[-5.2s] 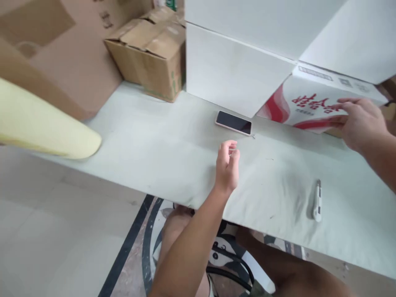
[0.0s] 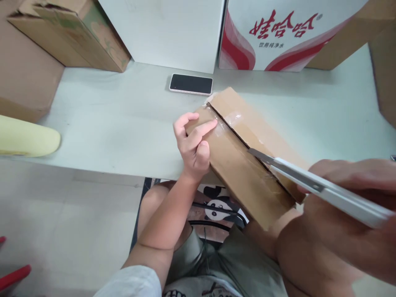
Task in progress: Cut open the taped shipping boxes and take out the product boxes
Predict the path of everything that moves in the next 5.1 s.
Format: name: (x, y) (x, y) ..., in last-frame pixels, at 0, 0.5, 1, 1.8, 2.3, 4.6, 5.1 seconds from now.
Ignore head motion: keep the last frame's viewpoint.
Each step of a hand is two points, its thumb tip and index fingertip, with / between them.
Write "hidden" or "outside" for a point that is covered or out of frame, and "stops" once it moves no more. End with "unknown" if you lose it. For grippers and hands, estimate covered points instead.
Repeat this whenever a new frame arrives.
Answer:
plain-topped brown shipping box: (247, 157) (246, 152) (246, 151) (296, 160) (285, 171) (292, 156) (265, 141)
white utility knife: hidden outside (293, 135) (309, 134) stops
pale blue product box: hidden hidden hidden (309, 146) (309, 146) hidden (249, 147)
left hand: (202, 145)/(214, 124) (201, 142)/(208, 120) (203, 142)/(211, 121) (297, 200)/(311, 178) (280, 285)/(242, 219) unknown

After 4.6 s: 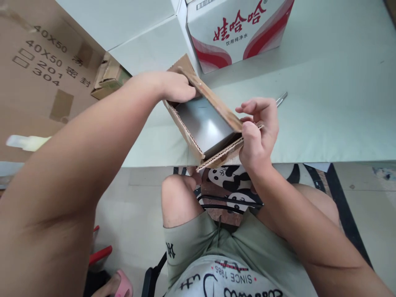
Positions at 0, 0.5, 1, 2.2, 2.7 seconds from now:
plain-topped brown shipping box: (207, 116) (210, 114) (218, 112) (197, 132) (204, 136)
pale blue product box: hidden (212, 124) hidden (200, 124) (201, 125)
right hand: (244, 123)/(240, 116) (251, 119)/(237, 123) (262, 122)/(241, 121) (247, 122)/(229, 130) (244, 119)/(233, 127)

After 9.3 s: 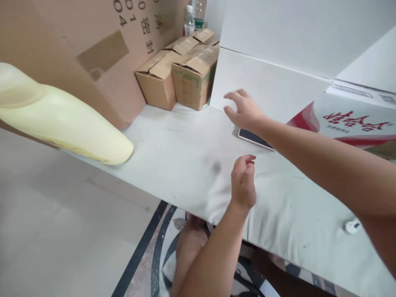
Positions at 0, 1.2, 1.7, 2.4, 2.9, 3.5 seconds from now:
brown shipping box with COCONUT print: (195, 76) (257, 183) (268, 197) (279, 202) (301, 219) (299, 222)
white utility knife: (353, 225) (353, 225) (370, 218) outside hidden outside
left hand: (250, 163)/(256, 160) (235, 158)/(222, 144) (282, 170)/(291, 162) (312, 190)/(305, 172) (337, 207)/(324, 189) (338, 205)/(317, 184)
right hand: (225, 107)/(221, 99) (346, 231)/(342, 227) (346, 218)/(346, 219) outside unknown

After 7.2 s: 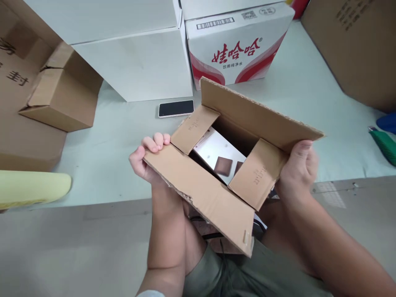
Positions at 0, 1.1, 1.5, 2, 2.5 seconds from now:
brown shipping box with COCONUT print: (223, 165) (260, 155) (251, 155) (257, 154) (259, 155)
white product box with brown squares: (220, 157) (220, 157) (218, 152) (200, 146) (218, 143)
left hand: (139, 145)/(152, 157) (240, 164)/(231, 160) (232, 151)/(215, 147) (208, 135)/(189, 137) (230, 126)/(218, 125)
right hand: (303, 144)/(272, 142) (320, 138)/(286, 155) stops

